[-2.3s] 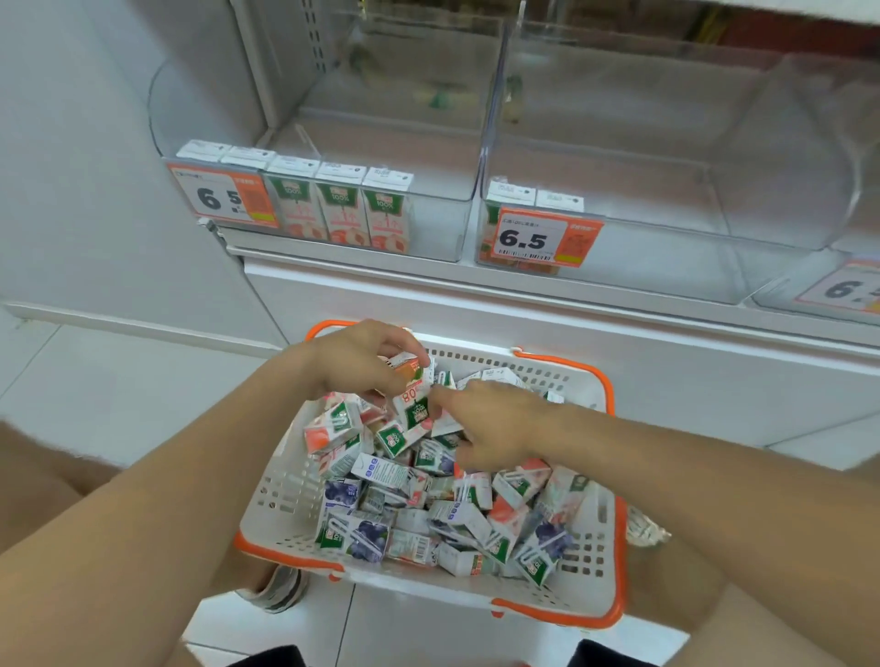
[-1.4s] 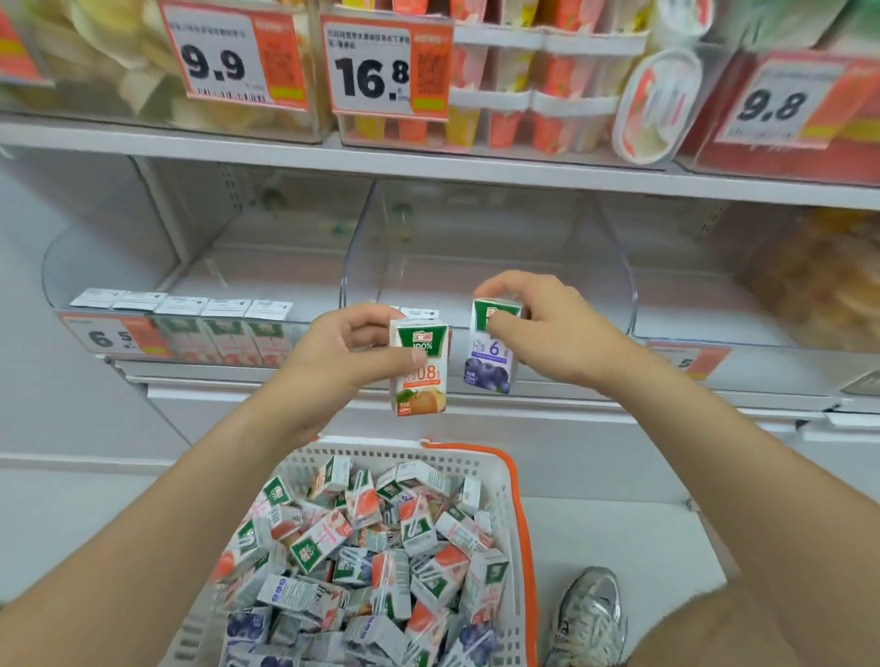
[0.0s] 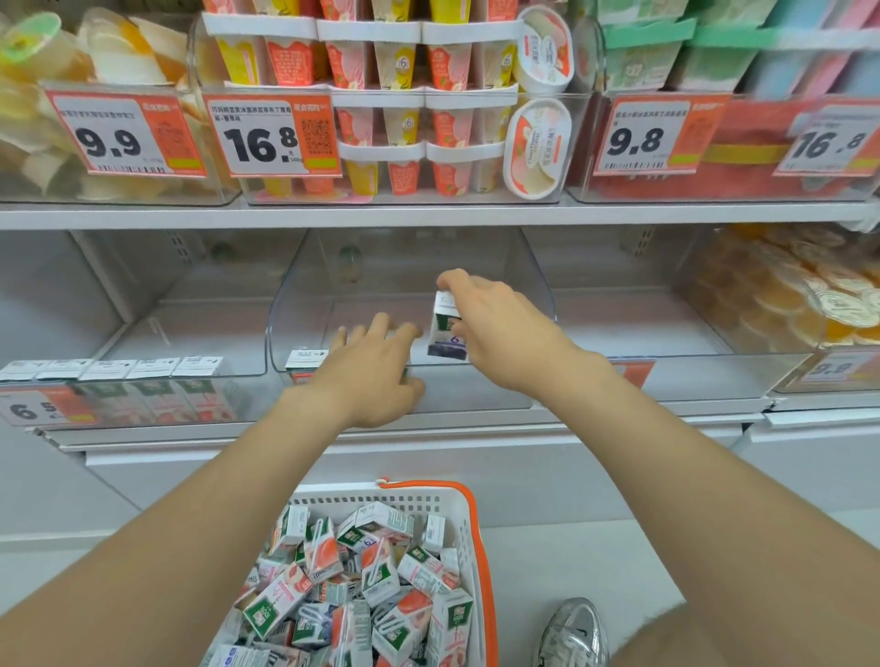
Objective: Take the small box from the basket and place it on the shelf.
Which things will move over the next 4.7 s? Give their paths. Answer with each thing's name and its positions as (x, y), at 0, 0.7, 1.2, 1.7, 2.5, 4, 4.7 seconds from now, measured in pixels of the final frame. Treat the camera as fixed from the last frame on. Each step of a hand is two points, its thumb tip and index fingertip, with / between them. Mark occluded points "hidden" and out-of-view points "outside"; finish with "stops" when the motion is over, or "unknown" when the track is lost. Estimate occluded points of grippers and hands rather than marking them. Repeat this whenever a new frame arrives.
small purple grape juice carton: (448, 327) (576, 350) (571, 369) stops
small purple grape juice carton: hidden hidden hidden hidden hidden (329, 476) (162, 414)
small pink peach juice carton: hidden hidden hidden hidden (435, 630) (383, 413) (233, 339)
left hand: (415, 382)/(415, 341) (549, 368)/(578, 324) (519, 372)/(540, 355) (366, 513)/(389, 523) outside (305, 475)/(306, 445) (171, 396)/(167, 378)
right hand: (474, 331)/(447, 286) (593, 346)/(560, 317) (589, 344)/(581, 318) (452, 534)/(463, 550) (445, 635)/(425, 598) (381, 388)/(377, 386) (223, 340)/(220, 312)

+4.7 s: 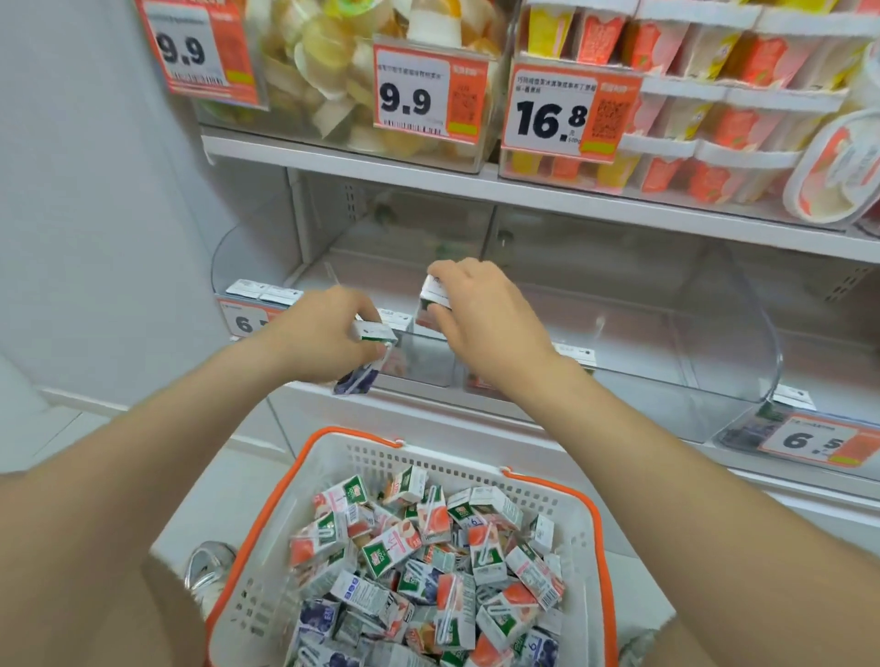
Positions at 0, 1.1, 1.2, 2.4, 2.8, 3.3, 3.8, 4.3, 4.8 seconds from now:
small purple grape juice carton: (364, 358) (570, 347) (617, 362) (819, 429) stops
small pink peach juice carton: (433, 303) (427, 354) stops
small pink peach juice carton: (507, 613) (507, 613) (507, 613) (507, 613) (507, 613) (507, 613) (505, 616) (506, 514) (463, 371)
left hand: (382, 344)/(376, 326) (553, 328)/(536, 336) (597, 329)/(602, 333) (765, 437)/(788, 405) (593, 499)/(608, 522) (465, 598)/(467, 593) (460, 645)/(475, 566) (498, 563)/(505, 512) (450, 411)/(423, 369)
right hand: (437, 303)/(437, 276) (559, 381)/(575, 326) (630, 382)/(625, 331) (820, 444)/(822, 395) (651, 538)/(683, 570) (578, 617)/(558, 610) (526, 639)/(495, 574) (524, 518)/(519, 478) (472, 373)/(468, 329)

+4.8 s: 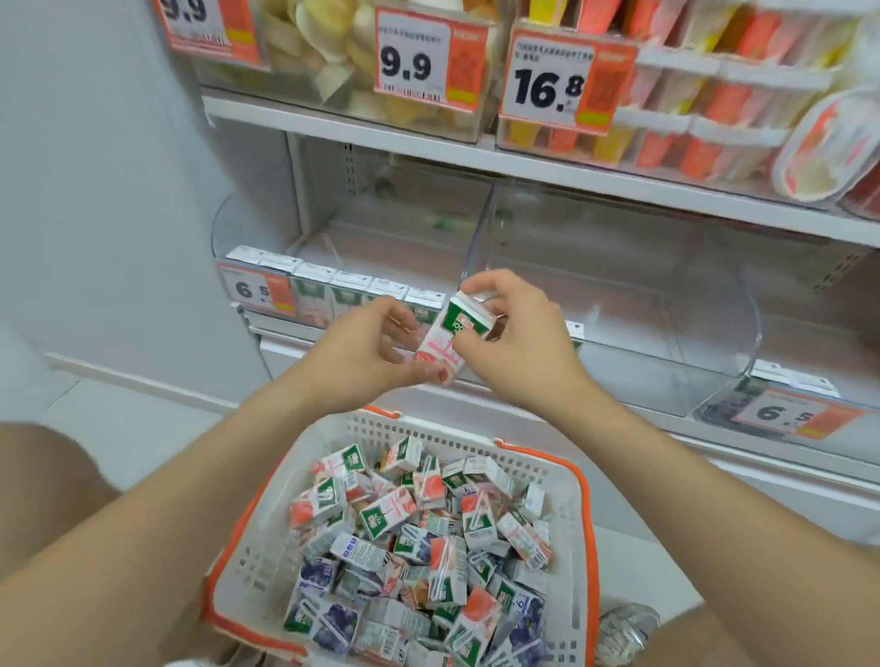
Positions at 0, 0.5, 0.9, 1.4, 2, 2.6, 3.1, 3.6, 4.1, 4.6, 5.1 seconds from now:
small pink peach juice carton: (455, 336) (412, 251) (422, 235) (406, 241) (340, 251) (230, 265) stops
small pink peach juice carton: (448, 569) (448, 569) (448, 569) (448, 569) (448, 569) (448, 569) (448, 569) (448, 569) (449, 552) (432, 521) (422, 431)
small purple grape juice carton: (357, 551) (357, 551) (357, 551) (357, 551) (357, 551) (357, 551) (357, 551) (357, 551) (370, 548) (371, 502) (343, 422)
clear plastic shelf bin: (357, 248) (367, 249) (365, 251) (356, 264) (354, 271) (343, 267) stops
left hand: (441, 373)/(417, 332) (330, 289)/(333, 288) (323, 279)/(328, 279) (305, 309)/(317, 305) (275, 278)/(263, 277) (244, 287)/(203, 285) (289, 364)/(274, 354) (329, 555)/(360, 516) (354, 555)/(364, 528) (361, 493)/(360, 488) (342, 407)/(329, 395)
right hand: (463, 336)/(461, 294) (422, 256)/(421, 210) (435, 241)/(434, 200) (419, 251)/(414, 207) (351, 254)/(344, 218) (258, 258)/(257, 265) (303, 337)/(285, 350) (446, 526)/(451, 540) (472, 599)/(420, 591) (427, 491)/(425, 486) (417, 423)/(449, 415)

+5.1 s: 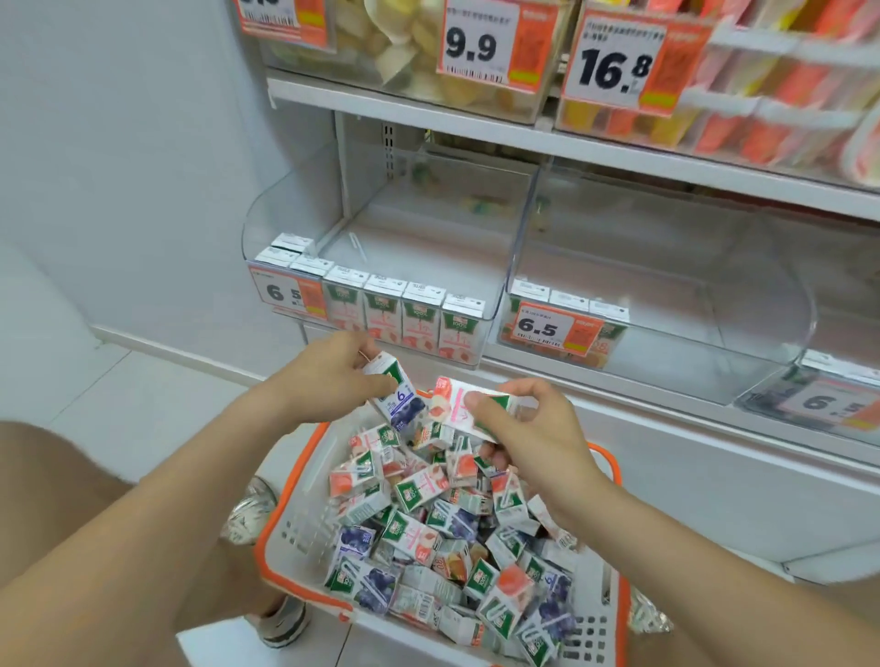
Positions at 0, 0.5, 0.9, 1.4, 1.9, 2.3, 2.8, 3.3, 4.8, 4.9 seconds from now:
small pink peach juice carton: (472, 408) (365, 231) (316, 252) (324, 255) (324, 255) (324, 255) (324, 255) (324, 255) hidden hidden
small purple grape juice carton: (397, 396) (315, 350) (305, 353) (357, 345) (587, 321) (757, 293) (796, 292) (802, 299) outside outside
clear plastic shelf bin: (660, 289) (660, 289) (660, 289) (660, 289) (660, 289) (616, 286) (617, 294) (622, 302) (667, 310) (667, 310)
left hand: (397, 382)/(383, 370) (307, 336)/(304, 334) (309, 341)/(311, 335) (362, 321)/(351, 312) (541, 273)/(537, 284) (678, 344)/(660, 321) (663, 327)/(652, 337) (644, 346)/(659, 351) (796, 390)/(831, 385) (785, 391)/(818, 385)
right hand: (471, 399)/(499, 394) (376, 241)/(381, 205) (335, 251)/(332, 263) (385, 285)/(361, 265) (576, 320)/(578, 276) (735, 304)/(738, 253) (773, 300)/(779, 248) (775, 310)/(775, 258) outside outside

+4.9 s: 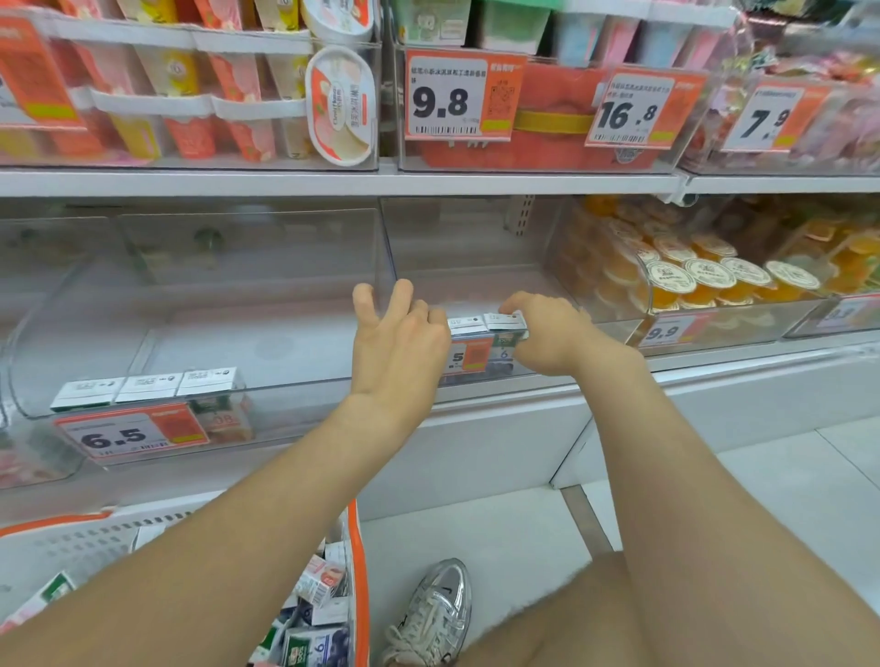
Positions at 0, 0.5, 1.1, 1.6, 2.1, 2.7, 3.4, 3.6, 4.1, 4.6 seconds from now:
small purple grape juice carton: (505, 341) (511, 374) stops
clear plastic shelf bin: (495, 289) (501, 288) (508, 305) (508, 314) (508, 313) (519, 306) stops
left hand: (395, 367)/(418, 350) (393, 364)/(420, 336) (456, 377)/(429, 358) (453, 371)/(432, 345) (461, 378)/(433, 333) (419, 386)/(401, 306) (290, 468)/(287, 464) (221, 626)/(228, 617) outside (193, 666)/outside
right hand: (525, 346)/(505, 309) (556, 336)/(536, 297) (522, 334)/(511, 320) (480, 329)/(501, 357) (466, 322)/(481, 357) (428, 383)/(416, 351) (325, 519)/(329, 521) (277, 608)/(292, 594) outside outside

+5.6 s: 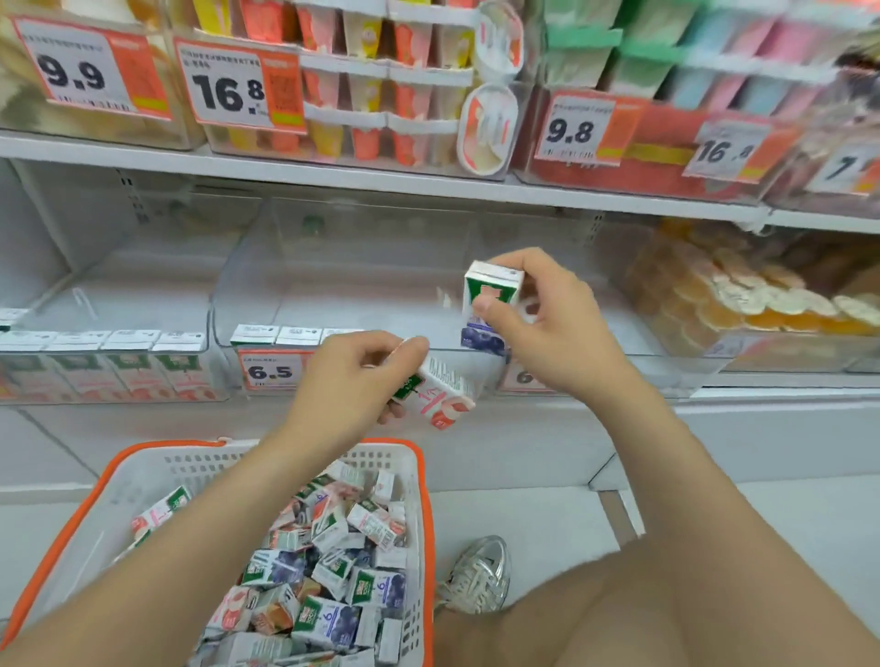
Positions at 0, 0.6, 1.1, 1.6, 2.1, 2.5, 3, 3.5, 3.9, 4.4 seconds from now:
small pink peach juice carton: (435, 393) (557, 363) (556, 370) (377, 353) (123, 256) (64, 292) (46, 321) stops
small purple grape juice carton: (490, 308) (639, 341) (630, 343) (615, 348) hidden hidden hidden hidden hidden hidden
left hand: (421, 339)/(419, 378) (577, 334)/(548, 345) (578, 339)/(550, 350) (381, 281)/(370, 316) (58, 256)/(84, 262) outside/(4, 331) outside outside (108, 526)/(101, 531) outside/(167, 636)
right hand: (483, 299)/(487, 276) (652, 348)/(625, 323) (612, 356)/(597, 311) (375, 353)/(380, 319) (101, 272)/(91, 204) (64, 299)/(41, 263) (58, 300)/(54, 312) (0, 262)/(28, 292) (185, 509)/(202, 517) (263, 597)/(235, 598)

